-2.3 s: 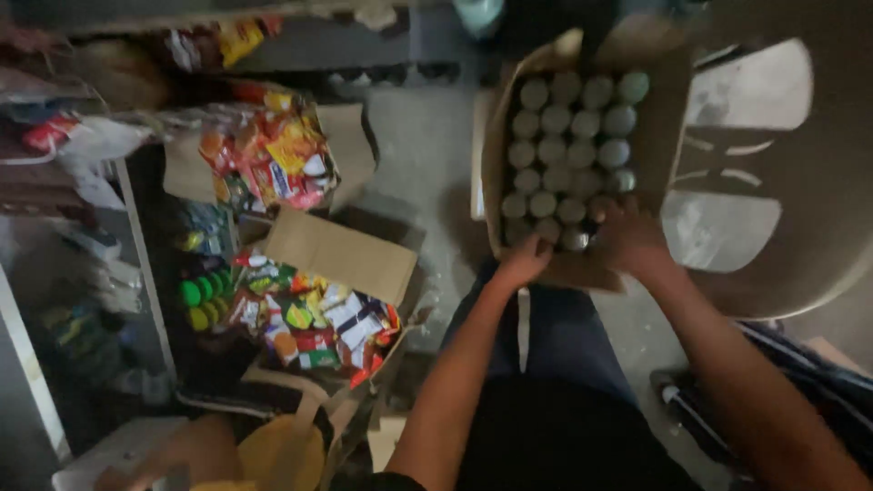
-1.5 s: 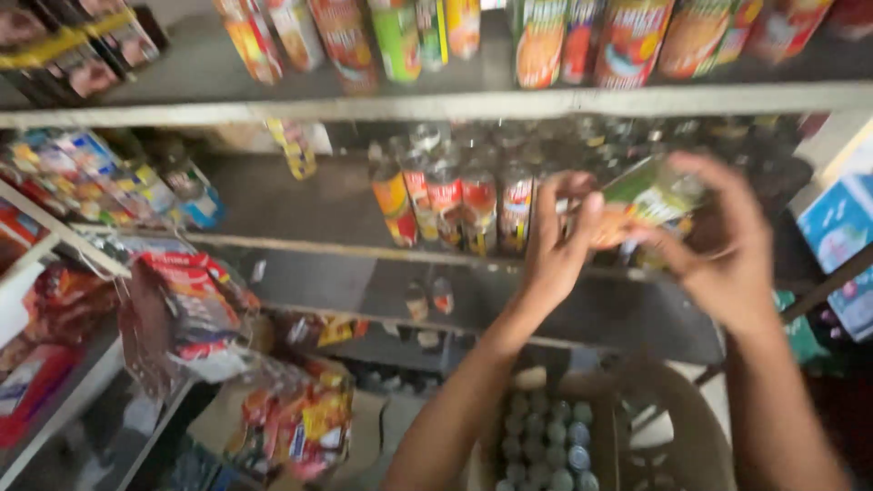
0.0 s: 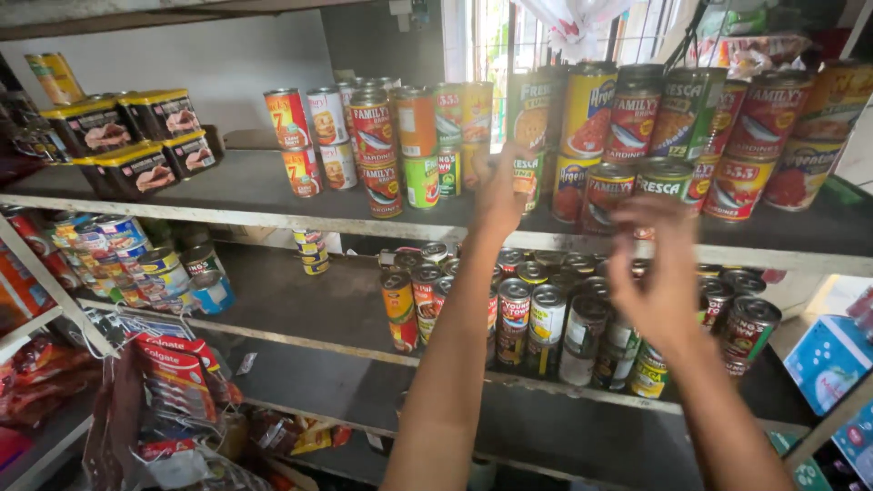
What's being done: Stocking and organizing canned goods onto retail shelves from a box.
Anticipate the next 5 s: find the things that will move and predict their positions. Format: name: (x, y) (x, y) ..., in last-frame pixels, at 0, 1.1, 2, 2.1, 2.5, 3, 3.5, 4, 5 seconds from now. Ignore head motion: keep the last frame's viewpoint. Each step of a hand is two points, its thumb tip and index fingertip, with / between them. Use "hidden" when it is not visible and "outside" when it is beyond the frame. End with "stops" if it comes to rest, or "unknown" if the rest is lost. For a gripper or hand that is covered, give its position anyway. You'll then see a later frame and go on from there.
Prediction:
yellow Argentina can: (588, 112) (588, 112) (557, 115) (552, 115) (543, 108) (532, 109) (531, 107) (531, 102) hidden
yellow Argentina can: (572, 188) (566, 174) (544, 178) (539, 177) (538, 172) (531, 171) (531, 170) (532, 167) hidden
green Fresca tuna can: (536, 109) (527, 106) (513, 110) (511, 110) (505, 102) (505, 102) (505, 102) (505, 102) hidden
green Fresca tuna can: (522, 180) (518, 169) (507, 170) (507, 168) hidden hidden hidden hidden hidden
left hand: (526, 191)/(523, 155) (530, 185)/(531, 169) (505, 191)/(513, 167) (503, 187)/(505, 163) (528, 162)/(540, 140) (519, 168)/(533, 133) (520, 170)/(537, 150) (518, 165)/(528, 141) (520, 424)/(525, 410)
right hand: (622, 245)/(624, 214) (519, 226)/(527, 178) (509, 234)/(518, 217) (513, 222)/(531, 189) (511, 223)/(533, 194) (509, 221)/(523, 199) (510, 218)/(526, 210) (507, 216)/(523, 211) (522, 455)/(522, 436)

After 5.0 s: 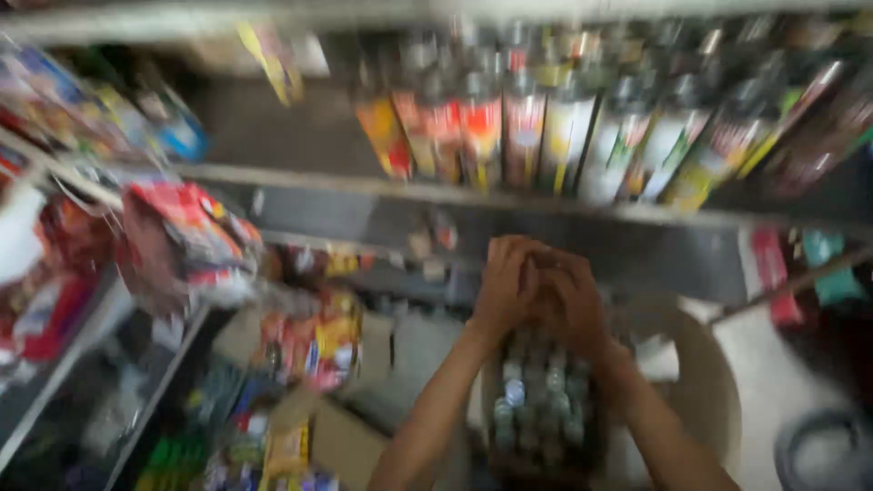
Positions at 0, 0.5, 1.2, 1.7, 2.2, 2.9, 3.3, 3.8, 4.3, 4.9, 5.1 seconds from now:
green Fresca tuna can: hidden hidden hidden (559, 422) (617, 334) hidden outside outside stops
left hand: (535, 261)/(541, 247) (546, 450)/(539, 427) (535, 432)/(534, 410) (542, 435)/(529, 401) (618, 360)/(603, 297) outside outside (786, 36)/outside (517, 400)/(503, 367) (527, 435)/(531, 421) (527, 434)/(528, 422)
right hand: (537, 291)/(537, 273) (573, 439)/(568, 428) (554, 422)/(561, 416) (570, 425)/(577, 416) (648, 339)/(641, 317) outside (791, 23)/outside (789, 107)/outside (575, 371)/(573, 355) (558, 417)/(558, 405) (554, 409)/(554, 397)

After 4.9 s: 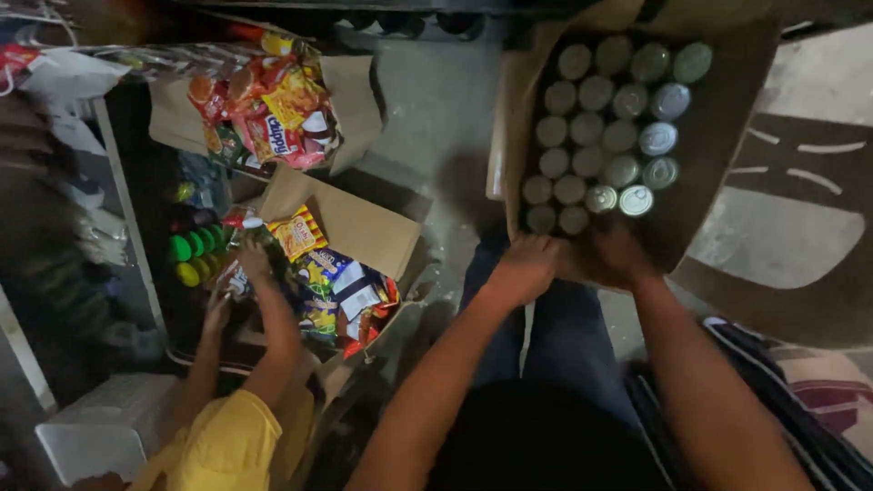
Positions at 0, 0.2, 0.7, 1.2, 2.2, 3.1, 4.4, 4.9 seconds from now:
green Fresca tuna can: (573, 220) (573, 220) (581, 230) (622, 234) hidden hidden hidden hidden
left hand: (553, 265)/(560, 247) (555, 266)/(556, 251) (556, 271)/(565, 251) (622, 266)/(628, 205) unknown
right hand: (591, 232)/(591, 216) (586, 220)/(587, 205) (585, 226)/(592, 214) (667, 228)/(655, 231) unknown

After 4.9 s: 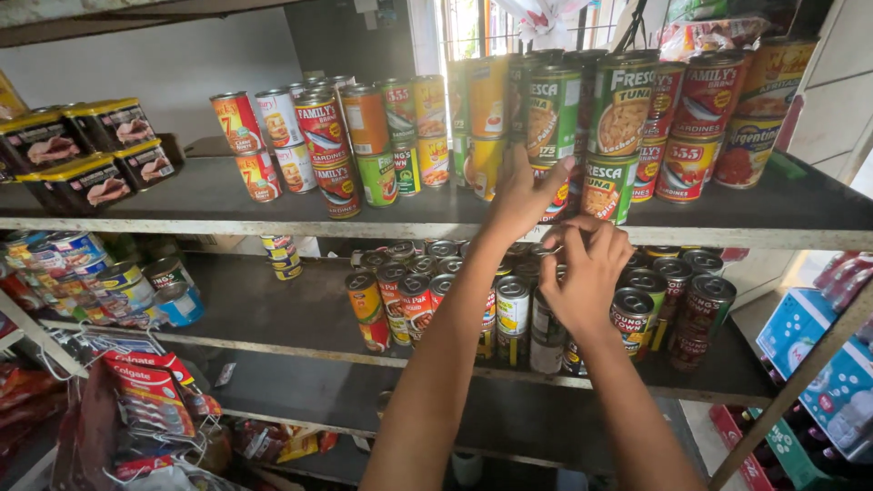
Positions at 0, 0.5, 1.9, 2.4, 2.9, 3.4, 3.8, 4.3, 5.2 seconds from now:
green Fresca tuna can: (551, 116) (551, 115) (528, 110) (524, 111) (526, 100) (478, 172) (479, 178) (482, 185) (485, 187)
red Family's sardines can: (554, 194) (554, 192) (526, 176) (524, 175) (533, 179) (517, 174) (522, 169) (485, 116) (484, 120)
left hand: (569, 163)/(533, 153) (563, 154)/(536, 146) (525, 183)/(489, 145) (545, 169)/(492, 138) (552, 118)/(506, 61) (495, 186)/(457, 140) (503, 184)/(456, 145) (503, 194)/(454, 153) (504, 192)/(455, 152)
right hand: (551, 256)/(554, 243) (551, 258)/(552, 246) (520, 235)/(529, 217) (516, 240)/(526, 226) (519, 241)/(526, 230) (525, 207)/(537, 140) (510, 186)/(523, 158) (489, 109)/(507, 75) (472, 131)/(483, 81)

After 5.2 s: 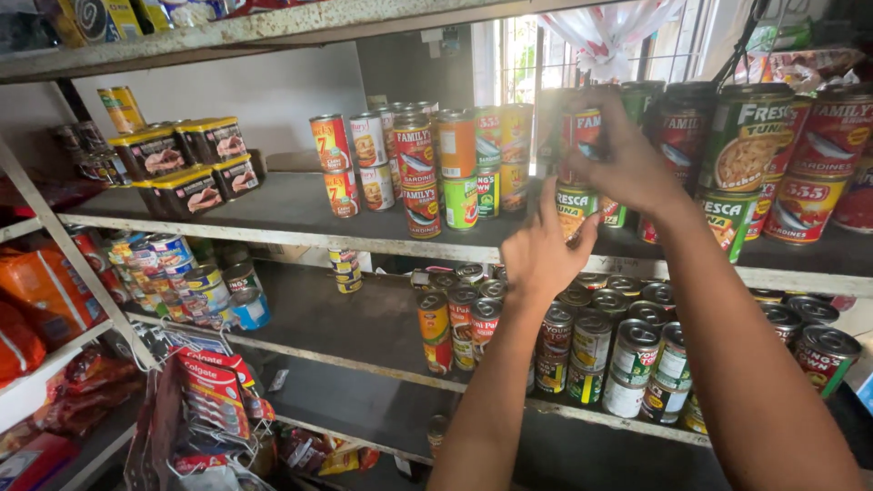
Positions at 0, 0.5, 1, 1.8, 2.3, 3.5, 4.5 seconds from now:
green Fresca tuna can: (574, 211) (570, 212) (570, 211) (577, 202) (587, 195) (624, 193) (624, 193)
left hand: (594, 218)/(543, 175) (591, 218)/(540, 170) (591, 219)/(540, 171) (578, 234)/(542, 164) (582, 209)/(556, 160) (593, 378)/(589, 346) outside
right hand: (564, 154)/(580, 104) (561, 161)/(602, 82) (559, 174)/(611, 91) (573, 211)/(618, 177) (586, 218)/(577, 213) (605, 366)/(593, 353) outside

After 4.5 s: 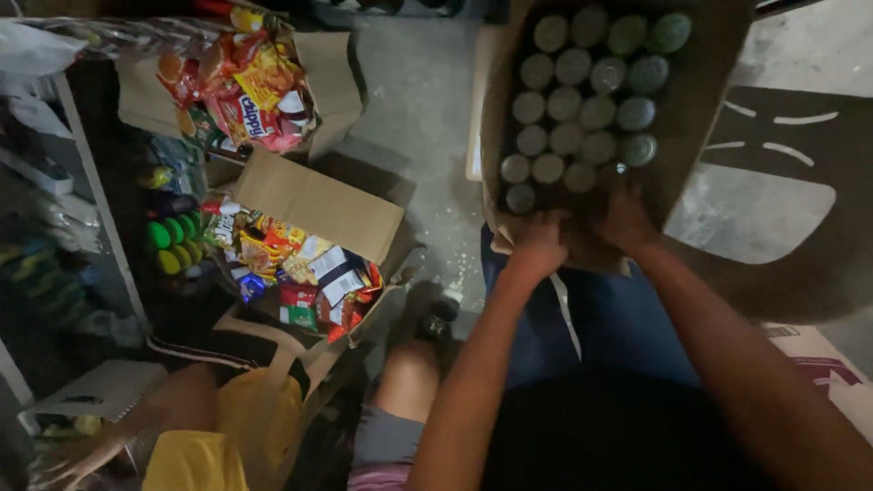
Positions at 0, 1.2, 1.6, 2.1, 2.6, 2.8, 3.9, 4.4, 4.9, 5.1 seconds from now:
green Fresca tuna can: (617, 177) (632, 199) hidden hidden hidden hidden hidden hidden hidden hidden
left hand: (565, 239)/(563, 212) (587, 175)/(620, 178) unknown
right hand: (586, 208)/(599, 175) (679, 173)/(663, 156) unknown

